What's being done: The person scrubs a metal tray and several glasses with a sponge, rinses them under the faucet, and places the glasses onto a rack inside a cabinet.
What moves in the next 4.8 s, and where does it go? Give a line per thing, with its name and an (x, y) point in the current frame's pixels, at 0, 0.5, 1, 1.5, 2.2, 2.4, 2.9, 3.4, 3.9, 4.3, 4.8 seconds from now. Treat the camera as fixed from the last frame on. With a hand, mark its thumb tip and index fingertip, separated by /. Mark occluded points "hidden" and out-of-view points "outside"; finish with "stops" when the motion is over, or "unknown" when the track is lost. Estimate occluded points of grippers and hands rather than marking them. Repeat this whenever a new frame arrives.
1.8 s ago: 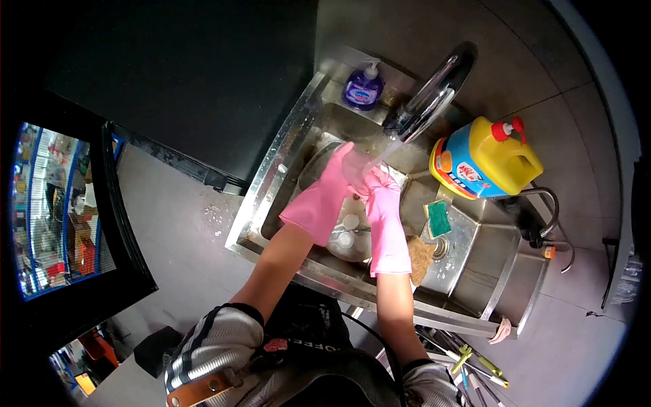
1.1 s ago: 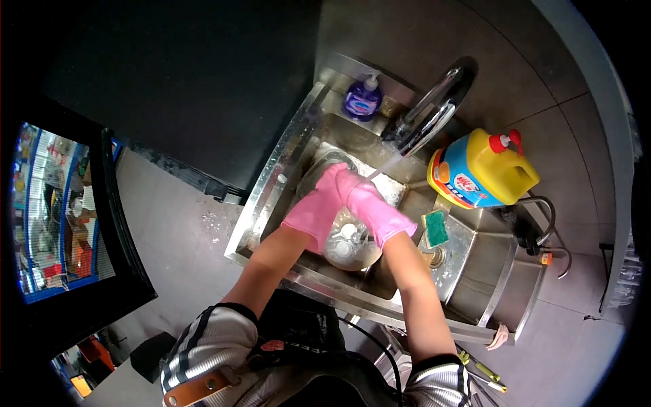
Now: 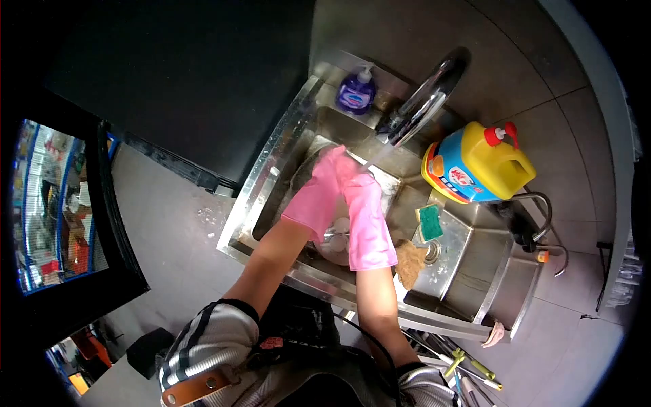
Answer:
clear drinking glass: (348, 169) (343, 171) (339, 176) (345, 173) (346, 176) (347, 174) (347, 176) (349, 175) (342, 166) (363, 174) (365, 184)
left hand: (340, 150)/(347, 155) (342, 154)/(346, 160) (340, 159)/(344, 164) (340, 148)/(353, 158) (339, 154)/(348, 163) (340, 153)/(348, 162) (337, 154)/(343, 162) (337, 160)/(352, 162) (352, 178)/(353, 164) (369, 167)/(372, 162) (368, 163)/(368, 167)
right hand: (357, 157)/(349, 154) (330, 182)/(328, 177) (332, 177)/(326, 174) (334, 193)/(336, 183) (334, 165)/(334, 173) (336, 158)/(337, 168) (341, 160)/(335, 171) (362, 179)/(370, 168) (350, 168)/(352, 165) (365, 185)/(367, 179) (384, 197)/(378, 186)

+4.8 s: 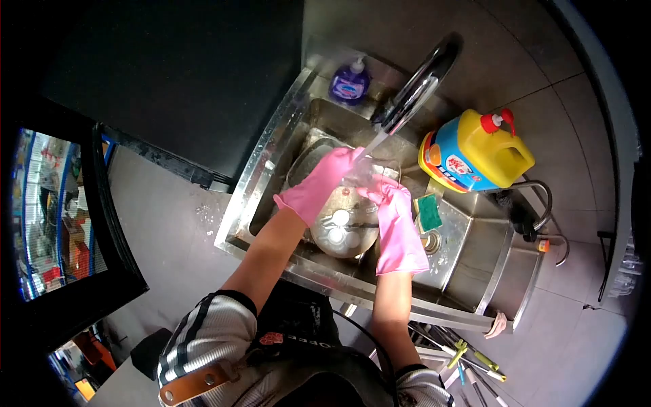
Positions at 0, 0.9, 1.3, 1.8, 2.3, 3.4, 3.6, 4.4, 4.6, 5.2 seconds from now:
clear drinking glass: (361, 175) (343, 173) (363, 160) (342, 157) (333, 164) (363, 197) (372, 207) (152, 239) (60, 189) (92, 64)
left hand: (363, 154)/(364, 158) (357, 177)/(359, 160) (369, 150)/(371, 156) (339, 173)/(347, 149) (327, 196)/(327, 147) (293, 180)/(302, 174) (292, 190)/(301, 184) (121, 195)/(125, 180) (112, 193)/(114, 178) (92, 92)/(77, 94)
right hand: (380, 188)/(375, 177) (365, 166)/(341, 159) (380, 156)/(363, 151) (354, 144)/(343, 143) (344, 179)/(343, 150) (352, 193)/(354, 184) (385, 195)/(364, 188) (137, 239)/(124, 187) (52, 192)/(40, 152) (72, 80)/(88, 55)

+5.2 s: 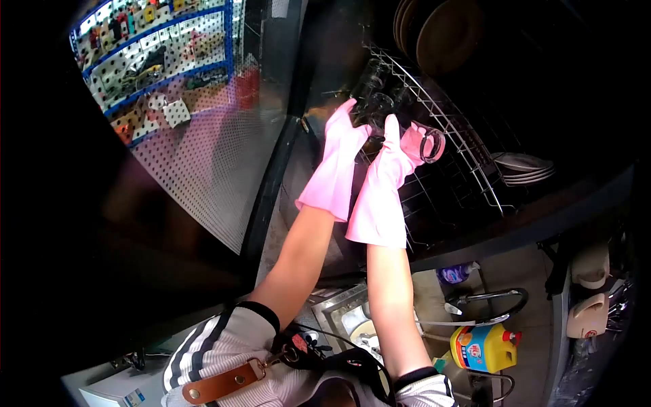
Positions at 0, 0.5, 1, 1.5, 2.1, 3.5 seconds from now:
clear drinking glass: (419, 143) (422, 132) (413, 121) (419, 129) (394, 104) hidden
clear drinking glass: (376, 110) (376, 115) (376, 115) (383, 121) hidden hidden
left hand: (368, 129)/(349, 100) (382, 131)/(362, 105) (382, 133)/(367, 110) (384, 139)/(374, 111) (360, 110)/(365, 124) (355, 206)/(352, 196)
right hand: (395, 118)/(419, 126) (402, 106)/(406, 119) (396, 97)/(415, 107) (401, 104)/(422, 123) (370, 102)/(402, 107) (431, 316)/(426, 312)

